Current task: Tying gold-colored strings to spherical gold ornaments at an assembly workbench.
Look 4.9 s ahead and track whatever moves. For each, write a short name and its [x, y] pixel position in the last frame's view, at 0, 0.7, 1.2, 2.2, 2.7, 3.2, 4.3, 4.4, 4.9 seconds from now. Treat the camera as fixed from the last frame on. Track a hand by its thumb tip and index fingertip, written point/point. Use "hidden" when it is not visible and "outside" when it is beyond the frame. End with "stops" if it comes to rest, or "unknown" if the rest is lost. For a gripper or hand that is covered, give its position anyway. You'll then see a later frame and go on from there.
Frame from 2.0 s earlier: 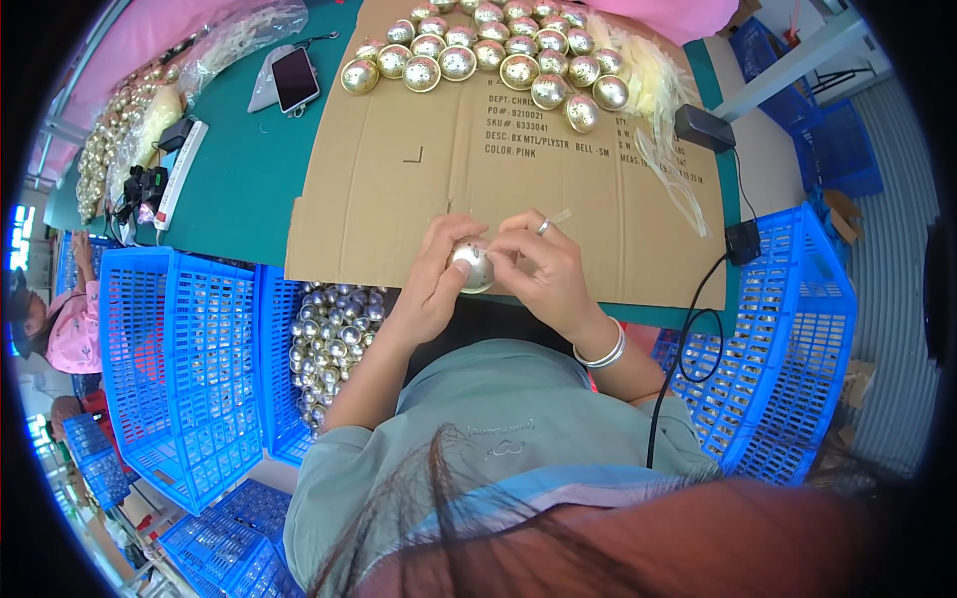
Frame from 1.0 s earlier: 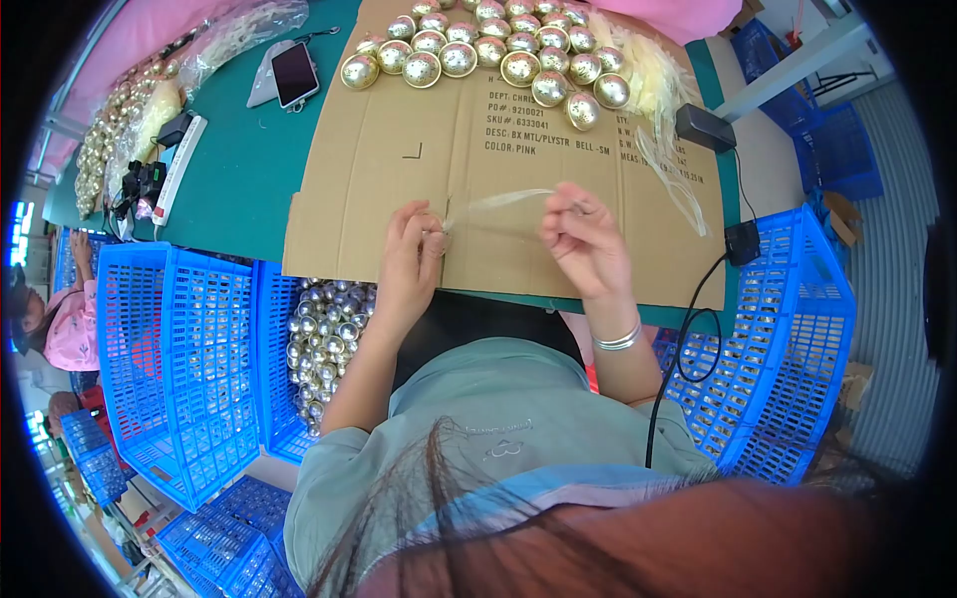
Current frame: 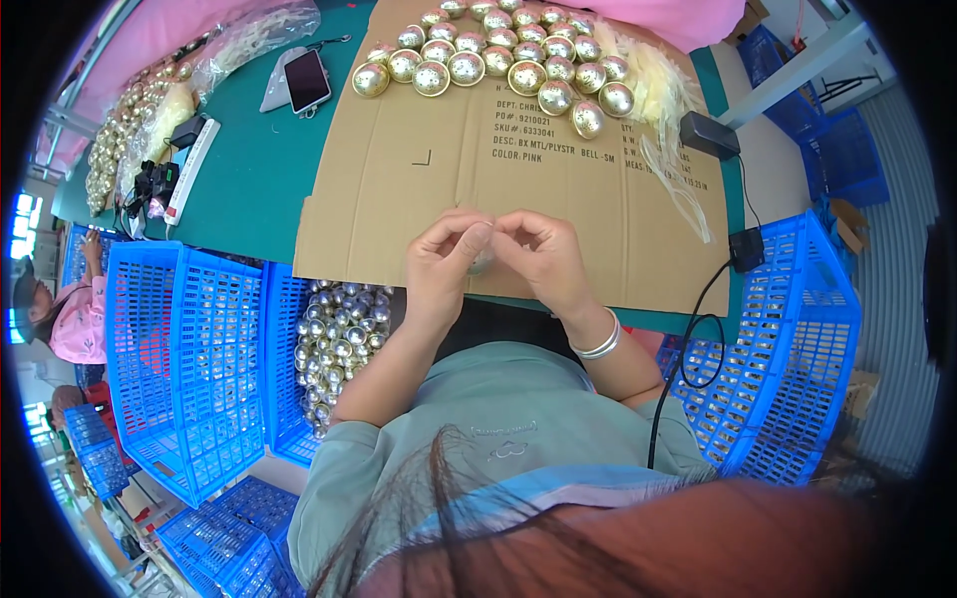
gold ball ornament: [478, 256] [475, 255] [478, 253] [478, 280] [489, 277] [484, 281] hidden hidden hidden
gold ball ornament: [588, 118] [588, 118] [588, 118] [588, 118] [588, 118] [588, 118] [588, 118] [588, 118] [563, 163]
sheer pale gold ribbon: hidden hidden [502, 219] [488, 248] [491, 240] [495, 240] hidden hidden hidden
left hand: [481, 230]/[487, 223] [498, 240]/[495, 234] [486, 231]/[485, 226] [489, 246]/[489, 244] [487, 239]/[493, 238] [493, 245]/[499, 246] [375, 345]/[370, 342] [367, 346]/[363, 324] [586, 134]/[602, 106]
right hand: [489, 238]/[482, 233] [517, 232]/[515, 228] [522, 242]/[520, 233] [504, 249]/[508, 240] [499, 247]/[501, 241] [517, 244]/[517, 239] [606, 179]/[609, 174] [636, 157]/[641, 154] [635, 172]/[634, 175]

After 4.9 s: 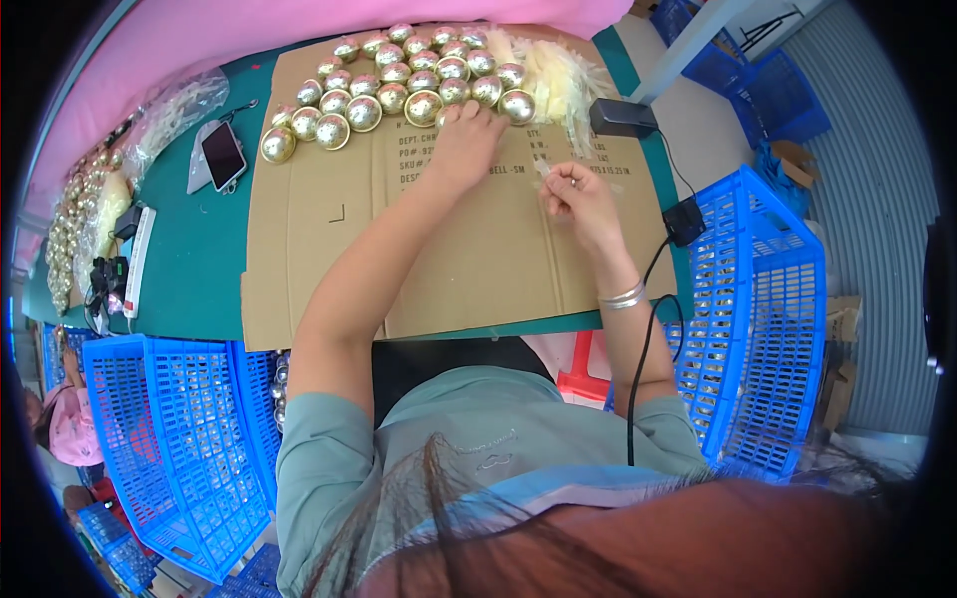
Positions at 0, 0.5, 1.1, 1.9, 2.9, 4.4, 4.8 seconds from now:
gold ball ornament: [468, 190] [451, 248] [404, 277] [397, 275] [396, 280] [386, 280] [395, 266]
sheer pale gold ribbon: [544, 170] [481, 228] [440, 251] [420, 266] [426, 270] [393, 252] [427, 232]
loose pale gold ribbon strands: [595, 176] [536, 204] [471, 206] stops
left hand: [495, 150]/[506, 119] [470, 243]/[473, 224] [432, 262]/[433, 261] [365, 263]/[398, 242] [396, 285]/[392, 250] [391, 255]/[392, 239] [386, 255]/[387, 254]
right hand: [549, 178]/[549, 182] [485, 229]/[482, 230] [455, 263]/[453, 258] [423, 274]/[426, 272] [433, 272]/[431, 267] [398, 250]/[394, 247] [462, 207]/[458, 207]

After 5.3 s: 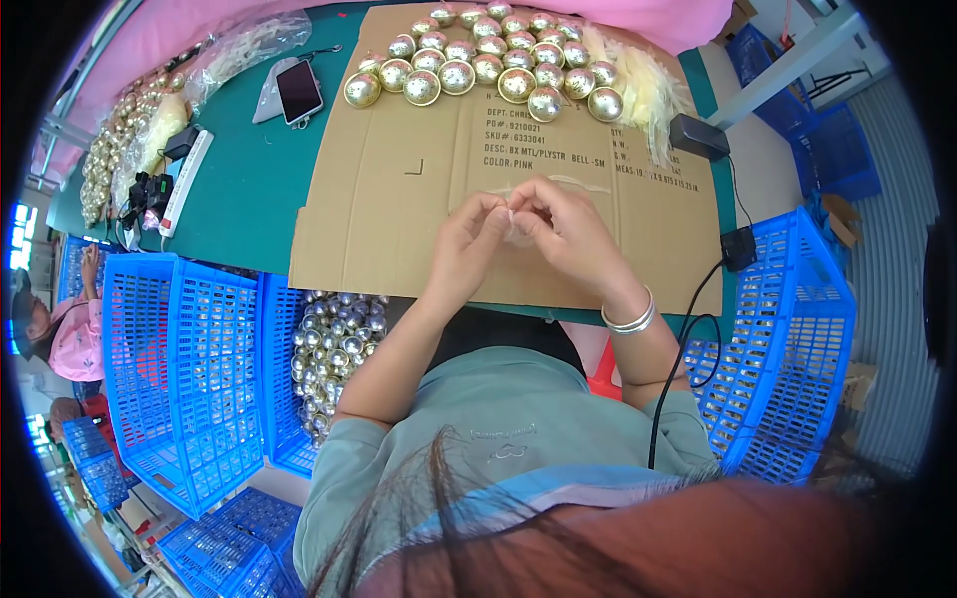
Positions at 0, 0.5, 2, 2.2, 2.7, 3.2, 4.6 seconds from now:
gold ball ornament: [517, 230] [474, 232] [466, 228] [449, 234] [450, 229] hidden [439, 258]
sheer pale gold ribbon: [508, 211] [496, 213] [487, 207] [492, 214] [468, 203] [474, 208] [491, 211]
left hand: [503, 209]/[509, 212] [476, 202]/[481, 202] [458, 200]/[463, 201] [447, 198]/[452, 199] [458, 208]/[457, 206] [476, 225]/[470, 221] [454, 235]/[453, 231]
right hand: [521, 215]/[516, 207] [514, 210]/[507, 195] [514, 200]/[507, 193] [584, 157]/[586, 149] [479, 211]/[480, 205] [489, 211]/[494, 209] [525, 212]/[516, 209]

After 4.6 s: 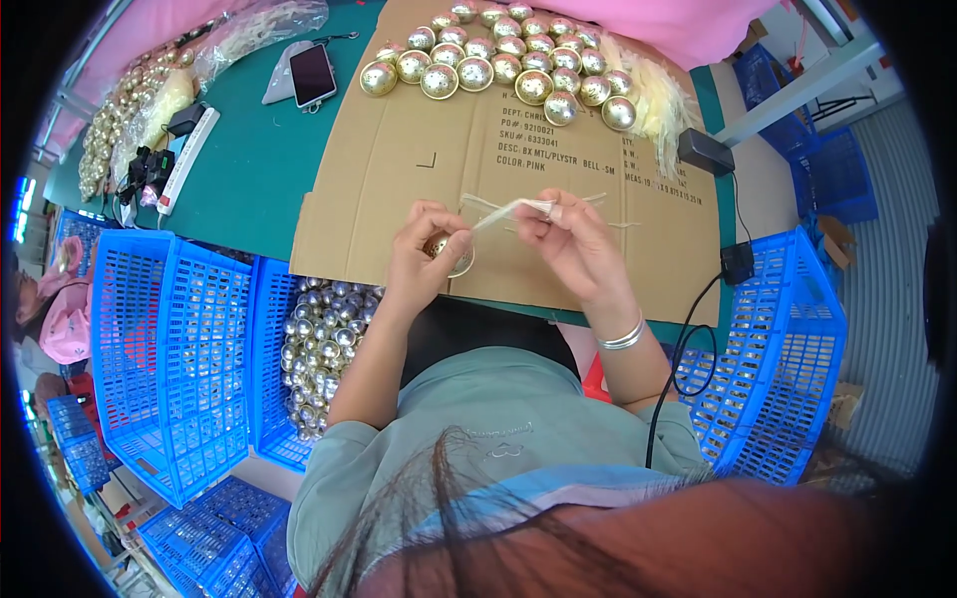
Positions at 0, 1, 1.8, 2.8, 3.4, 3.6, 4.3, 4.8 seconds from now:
gold ball ornament: [450, 253] [464, 270] [475, 273] [473, 268] [479, 272] stops
sheer pale gold ribbon: [507, 209] [486, 241] [479, 236] [484, 235] [481, 235] [482, 237] [481, 238] [496, 247]
left hand: [466, 230]/[466, 226] [480, 244]/[479, 239] [474, 240]/[477, 240] [479, 244]/[481, 239] [476, 242]/[480, 238] [477, 241]/[484, 238] [479, 247]/[482, 244] [485, 254]/[484, 247]
right hand: [542, 213]/[533, 209] [489, 243]/[494, 233] [491, 247]/[494, 243] [504, 245]/[507, 237] [501, 246]/[504, 240] [501, 249]/[503, 240] [498, 250]/[501, 242] [511, 244]/[516, 239]

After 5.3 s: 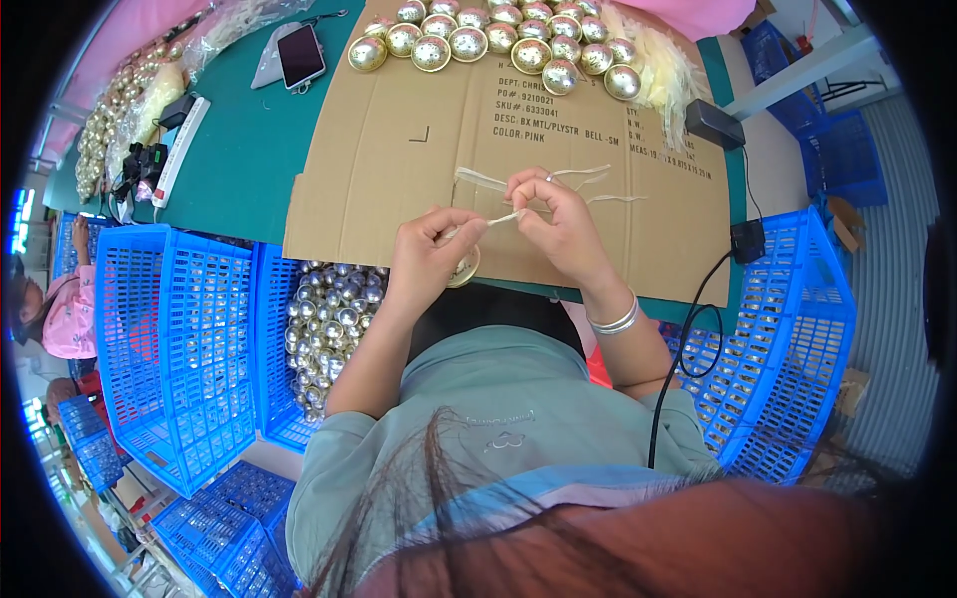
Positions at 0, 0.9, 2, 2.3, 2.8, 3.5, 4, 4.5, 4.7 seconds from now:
gold ball ornament: [431, 54] [431, 54] [459, 149] [459, 158] [459, 174] [460, 200] [448, 199] [484, 193] [483, 197]
sheer pale gold ribbon: [574, 173] [495, 180] hidden hidden hidden hidden hidden [525, 172] [529, 178]
left hand: [478, 225]/[477, 226] [344, 335]/[341, 326] [497, 143]/[500, 130] [508, 158]/[501, 158] [515, 170]/[503, 163] [492, 177]/[492, 173] [472, 172]/[479, 169] [463, 182]/[468, 150] [472, 189]/[471, 156]
right hand: [522, 220]/[522, 215] [492, 195]/[498, 190] [512, 138]/[507, 139] [526, 145]/[527, 149] [517, 143]/[518, 147] [511, 156]/[508, 153] [500, 172]/[497, 166] [507, 175]/[508, 172] [505, 180]/[506, 175]

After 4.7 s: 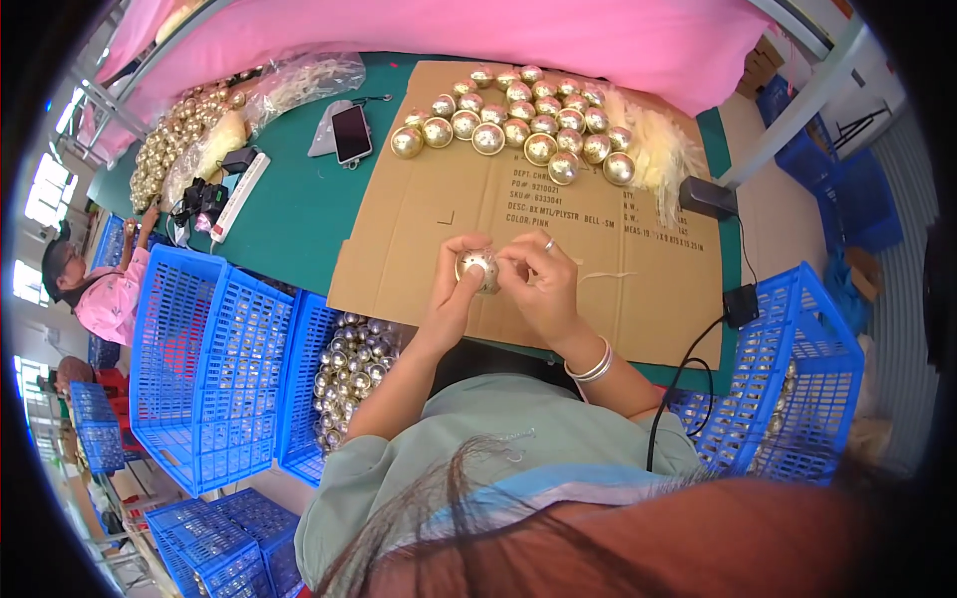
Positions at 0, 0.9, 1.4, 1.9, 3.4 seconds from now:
gold ball ornament: [477, 272] [429, 259] [505, 297] [471, 282] [471, 318]
sheer pale gold ribbon: [499, 260] [499, 254] [471, 265] [485, 266] [495, 286]
left hand: [477, 266]/[479, 240] [431, 246]/[435, 245] [468, 267]/[465, 254] [481, 278]/[478, 270] [481, 289]/[477, 293]
right hand: [502, 260]/[503, 256] [565, 253]/[558, 252] [480, 262]/[474, 264] [494, 259]/[491, 265] [511, 287]/[507, 278]

